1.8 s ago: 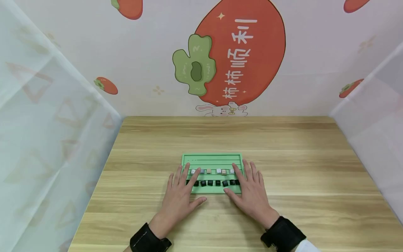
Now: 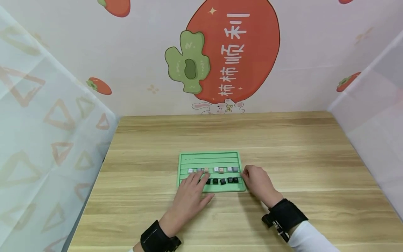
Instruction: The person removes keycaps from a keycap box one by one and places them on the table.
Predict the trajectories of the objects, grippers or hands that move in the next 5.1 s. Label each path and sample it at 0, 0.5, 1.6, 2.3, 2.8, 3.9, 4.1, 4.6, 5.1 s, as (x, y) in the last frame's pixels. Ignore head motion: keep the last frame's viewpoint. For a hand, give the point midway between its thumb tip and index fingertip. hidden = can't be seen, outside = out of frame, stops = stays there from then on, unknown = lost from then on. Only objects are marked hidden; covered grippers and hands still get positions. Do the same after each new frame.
left hand: (209, 185) (214, 186) (220, 187) (226, 184) (230, 183) (235, 178) stops

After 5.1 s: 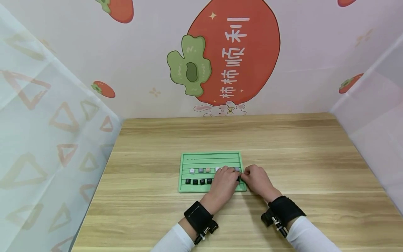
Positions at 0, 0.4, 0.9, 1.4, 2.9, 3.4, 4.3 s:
black keycap: (239, 179) (237, 179) (236, 181) (236, 186) (240, 196) stops
left hand: (237, 180) (237, 180) (235, 182) (235, 188) (239, 198) (239, 198) (239, 193)

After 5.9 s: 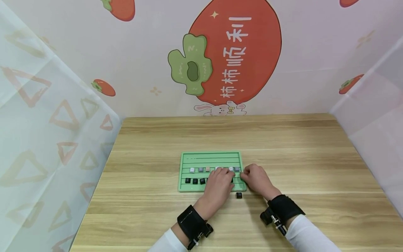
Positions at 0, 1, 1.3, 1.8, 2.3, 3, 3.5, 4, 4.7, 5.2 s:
black keycap: (232, 181) (232, 181) (233, 181) (233, 181) (232, 182) (233, 187) (234, 191) (235, 193) stops
left hand: (232, 181) (229, 181) (228, 180) (231, 181) (231, 183) (231, 189) (232, 194) stops

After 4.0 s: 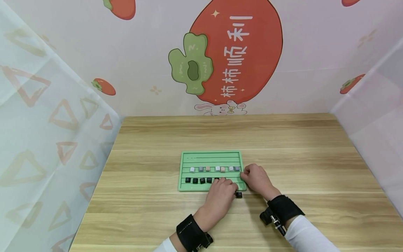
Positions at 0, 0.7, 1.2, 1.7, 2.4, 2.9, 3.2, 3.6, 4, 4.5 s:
left hand: (232, 195) (234, 196) (233, 196) (234, 196) (232, 190) (228, 184) (226, 183) (225, 183) stops

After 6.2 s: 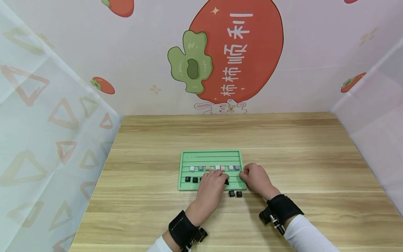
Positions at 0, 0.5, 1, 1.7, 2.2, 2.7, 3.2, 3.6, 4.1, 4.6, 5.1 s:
black keycap: (227, 182) (227, 186) (228, 189) (228, 193) stops
left hand: (224, 183) (225, 187) (225, 189) (225, 195) (226, 196) (226, 196) (226, 196) (227, 193) (225, 190) (223, 186) (220, 183)

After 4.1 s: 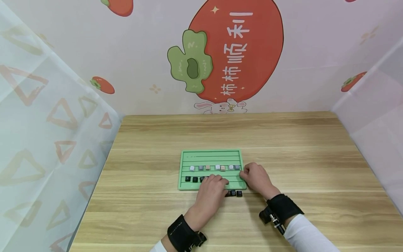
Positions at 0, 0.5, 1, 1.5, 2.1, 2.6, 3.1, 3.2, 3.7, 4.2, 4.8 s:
left hand: (225, 189) (223, 186) (220, 183) (218, 181) (217, 180) (216, 180) (216, 179) (216, 179) (217, 179) (217, 180) (219, 182)

